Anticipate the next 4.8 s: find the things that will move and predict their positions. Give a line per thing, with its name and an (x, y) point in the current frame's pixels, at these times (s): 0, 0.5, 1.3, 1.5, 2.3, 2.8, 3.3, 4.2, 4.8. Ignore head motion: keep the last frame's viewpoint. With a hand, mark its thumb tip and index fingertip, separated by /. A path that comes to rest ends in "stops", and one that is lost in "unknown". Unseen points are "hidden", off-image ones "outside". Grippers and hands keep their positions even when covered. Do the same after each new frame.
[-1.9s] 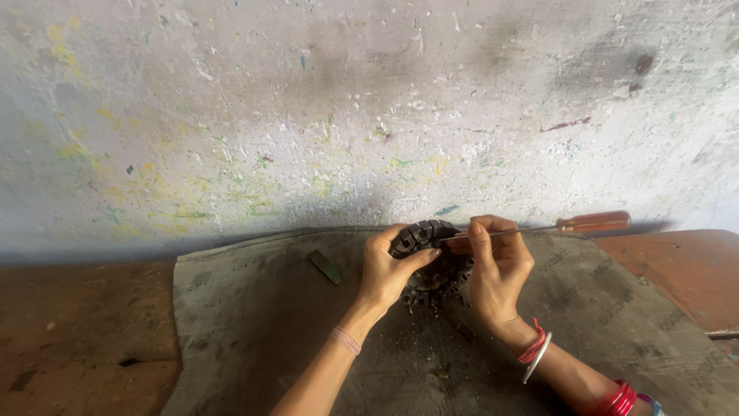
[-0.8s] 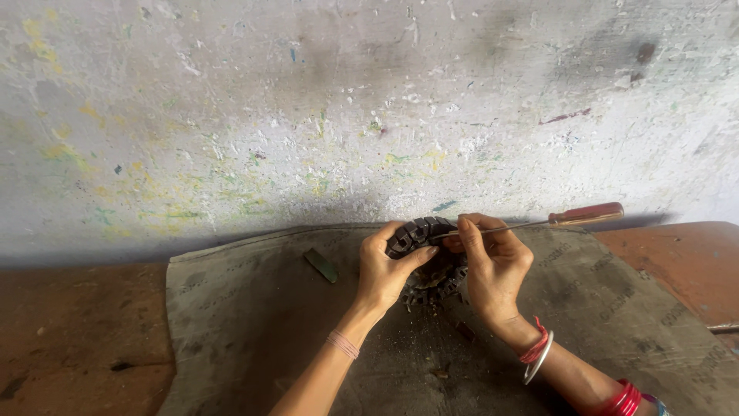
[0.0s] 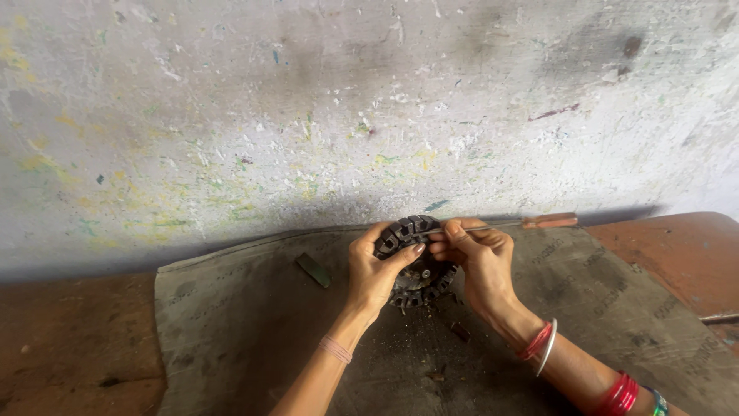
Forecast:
red-handled screwdriver: (523, 224) (522, 223) (530, 216) (529, 211) (532, 222) (533, 221) (524, 212) (522, 208) (512, 208)
right hand: (453, 224)/(444, 224) (445, 225)/(439, 234) (440, 227)/(430, 235) (444, 223)/(433, 235) (441, 230)/(431, 239) (441, 228)/(431, 238) (437, 231)/(428, 238) (438, 229)/(431, 246) (446, 222)/(438, 244)

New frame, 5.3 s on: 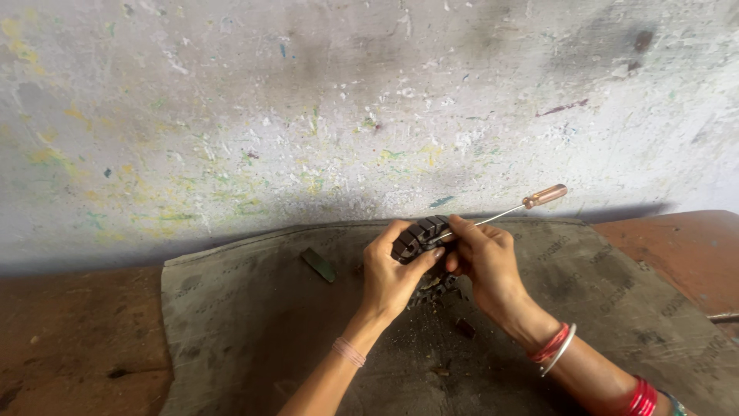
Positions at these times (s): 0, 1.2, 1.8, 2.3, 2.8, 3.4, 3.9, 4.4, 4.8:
red-handled screwdriver: (523, 205) (540, 260) (543, 248) (537, 205) (516, 272) (523, 199) (571, 192) (552, 225) (547, 224)
right hand: (457, 219)/(455, 241) (442, 241)/(444, 233) (444, 238)/(448, 237) (452, 221)/(447, 252) (434, 245)/(436, 250) (456, 217)/(449, 243) (494, 196)/(480, 221) (452, 224)/(446, 234) (447, 230)/(442, 236)

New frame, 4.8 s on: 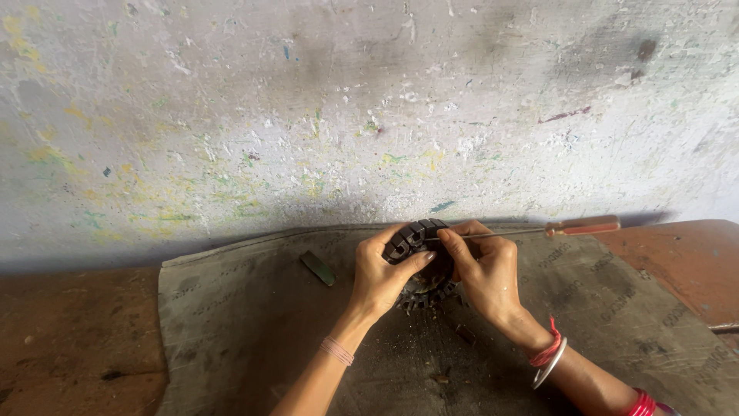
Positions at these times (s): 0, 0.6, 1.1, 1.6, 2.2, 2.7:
red-handled screwdriver: (546, 230) (529, 277) (508, 304) (502, 305) (465, 260) (471, 262)
left hand: (430, 257)/(422, 233) (433, 257)/(429, 232) (427, 255)/(423, 230) (424, 258)/(420, 230) (418, 251)/(411, 231) (569, 381)/(535, 316)
right hand: (446, 234)/(441, 240) (441, 246)/(442, 240) (432, 251)/(436, 239) (430, 255)/(433, 236) (419, 241)/(413, 228) (421, 241)/(415, 229)

